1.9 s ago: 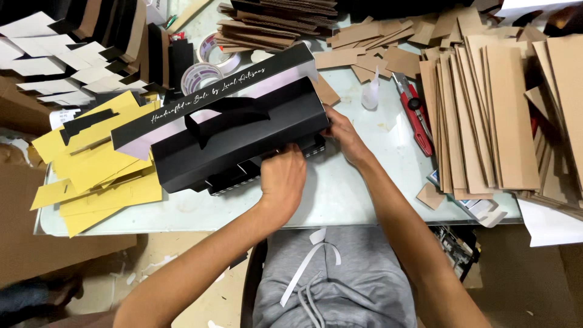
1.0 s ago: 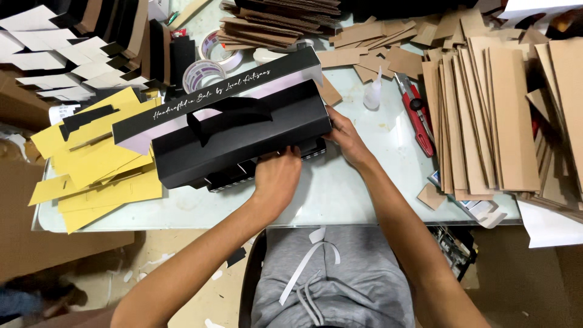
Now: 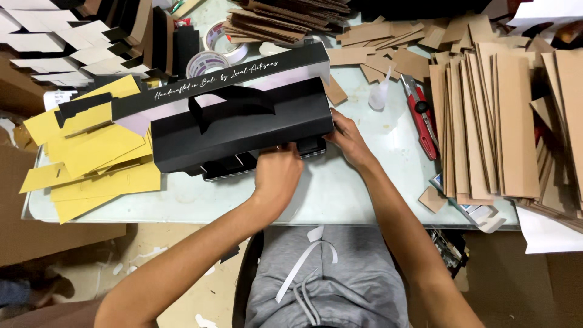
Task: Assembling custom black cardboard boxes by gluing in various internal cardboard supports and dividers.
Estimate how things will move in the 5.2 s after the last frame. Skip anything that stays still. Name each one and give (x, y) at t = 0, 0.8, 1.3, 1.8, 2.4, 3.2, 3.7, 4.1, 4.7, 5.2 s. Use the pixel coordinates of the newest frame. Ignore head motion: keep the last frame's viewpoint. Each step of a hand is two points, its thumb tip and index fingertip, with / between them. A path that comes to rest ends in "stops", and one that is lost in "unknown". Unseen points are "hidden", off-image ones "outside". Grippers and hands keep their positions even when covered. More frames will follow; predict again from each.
black cardboard box with ribbon handle: (240, 121) (243, 120) (246, 120) (247, 120) (250, 117) (253, 117) stops
left hand: (283, 160)/(289, 152) (282, 164)/(294, 149) (286, 164)/(298, 150) (257, 163)/(253, 157) (270, 160)/(269, 153) (293, 170)/(277, 153) (267, 175)/(261, 161) (251, 166)/(248, 161) (264, 161)/(259, 157) (263, 162)/(259, 157)
right hand: (323, 132)/(313, 121) (318, 135)/(314, 118) (320, 133)/(325, 108) (270, 163)/(273, 157) (282, 156)/(282, 151) (284, 160)/(275, 148) (288, 158)/(280, 150) (281, 157)/(278, 154) (277, 160)/(276, 159) (273, 171)/(270, 155)

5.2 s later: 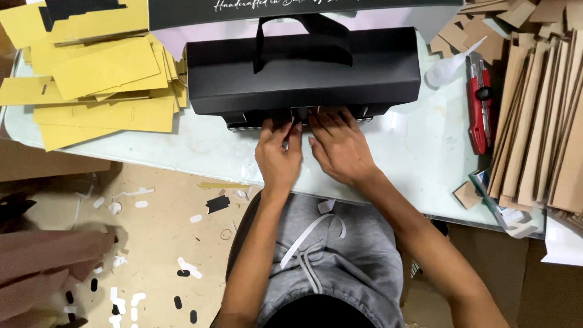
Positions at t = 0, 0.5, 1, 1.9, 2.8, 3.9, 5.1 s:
left hand: (298, 125)/(294, 117) (348, 129)/(360, 110) (348, 132)/(365, 108) (345, 135)/(359, 111) (348, 138)/(364, 118) (347, 135)/(358, 106) (347, 133)/(360, 107)
right hand: (310, 137)/(307, 118) (342, 141)/(350, 115) (350, 139)/(357, 117) (345, 142)/(359, 120) (364, 143)/(367, 124) (372, 130)/(369, 112) (381, 130)/(373, 110)

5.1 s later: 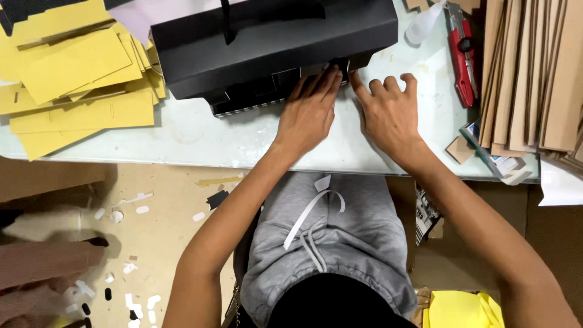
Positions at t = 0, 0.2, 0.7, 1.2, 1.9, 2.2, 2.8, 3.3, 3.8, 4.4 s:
black cardboard box with ribbon handle: (273, 38) (272, 42) (272, 47) (273, 53) (279, 65) (278, 70) (269, 54) (263, 47) (263, 45) (269, 48)
left hand: (331, 105)/(340, 77) (331, 107)/(339, 80) (331, 105)/(338, 75) (331, 109)/(333, 77) (343, 114)/(336, 90) (343, 124)/(333, 92) (291, 121)/(285, 101) (290, 124)/(283, 98) (285, 123)/(282, 97) (293, 132)/(284, 104)
right hand: (364, 98)/(354, 79) (363, 97)/(352, 78) (377, 119)/(373, 80) (345, 114)/(352, 82) (346, 123)/(354, 84) (345, 128)/(349, 89) (322, 117)/(309, 100) (308, 114)/(288, 93) (316, 114)/(311, 92) (320, 118)/(323, 83)

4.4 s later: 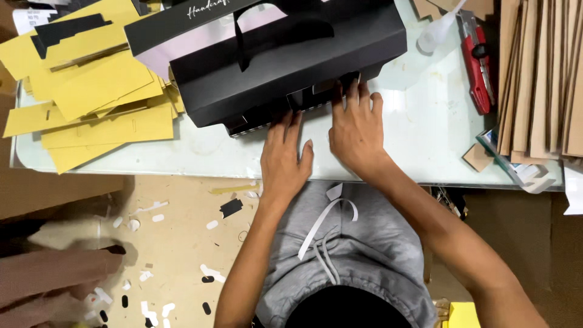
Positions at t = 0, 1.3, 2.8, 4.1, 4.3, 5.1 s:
black cardboard box with ribbon handle: (286, 59) (299, 53) (305, 60) (306, 61) (301, 60) (302, 75)
left hand: (310, 140)/(302, 114) (297, 133)/(295, 110) (275, 120)/(279, 116) (232, 104)/(204, 85) (252, 97)/(240, 76) (258, 111)/(243, 87)
right hand: (337, 126)/(339, 92) (356, 111)/(357, 90) (311, 139)/(313, 120) (368, 132)/(400, 100) (343, 126)/(364, 104) (361, 143)/(380, 96)

